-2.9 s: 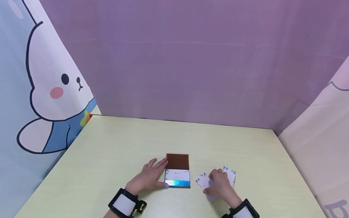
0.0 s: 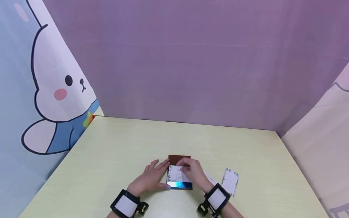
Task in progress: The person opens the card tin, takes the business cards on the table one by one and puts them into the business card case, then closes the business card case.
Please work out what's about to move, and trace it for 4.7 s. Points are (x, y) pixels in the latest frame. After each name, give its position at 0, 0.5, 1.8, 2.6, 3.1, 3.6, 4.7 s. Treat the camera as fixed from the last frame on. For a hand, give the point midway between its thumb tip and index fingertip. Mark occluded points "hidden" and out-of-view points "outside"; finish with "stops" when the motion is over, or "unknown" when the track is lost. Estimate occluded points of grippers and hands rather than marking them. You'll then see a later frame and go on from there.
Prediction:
white business card with gold curve: (211, 182) (211, 182) (211, 182) (211, 182) (208, 185) (208, 184) (205, 170)
right hand: (179, 164) (179, 165) (180, 176) (183, 174) (202, 175) (205, 178) (206, 161)

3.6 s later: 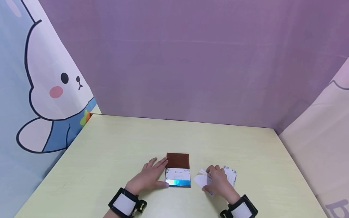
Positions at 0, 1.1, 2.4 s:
white business card with gold curve: (204, 180) (201, 167) (178, 169)
right hand: (202, 175) (203, 159) (179, 160)

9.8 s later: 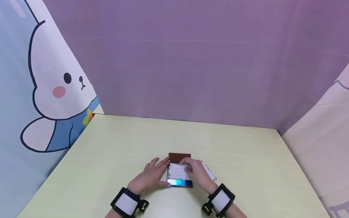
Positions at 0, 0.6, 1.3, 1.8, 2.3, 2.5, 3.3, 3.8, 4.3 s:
right hand: (182, 163) (182, 165) (181, 173) (179, 173) (186, 169) (195, 166) (203, 169) (203, 170) unknown

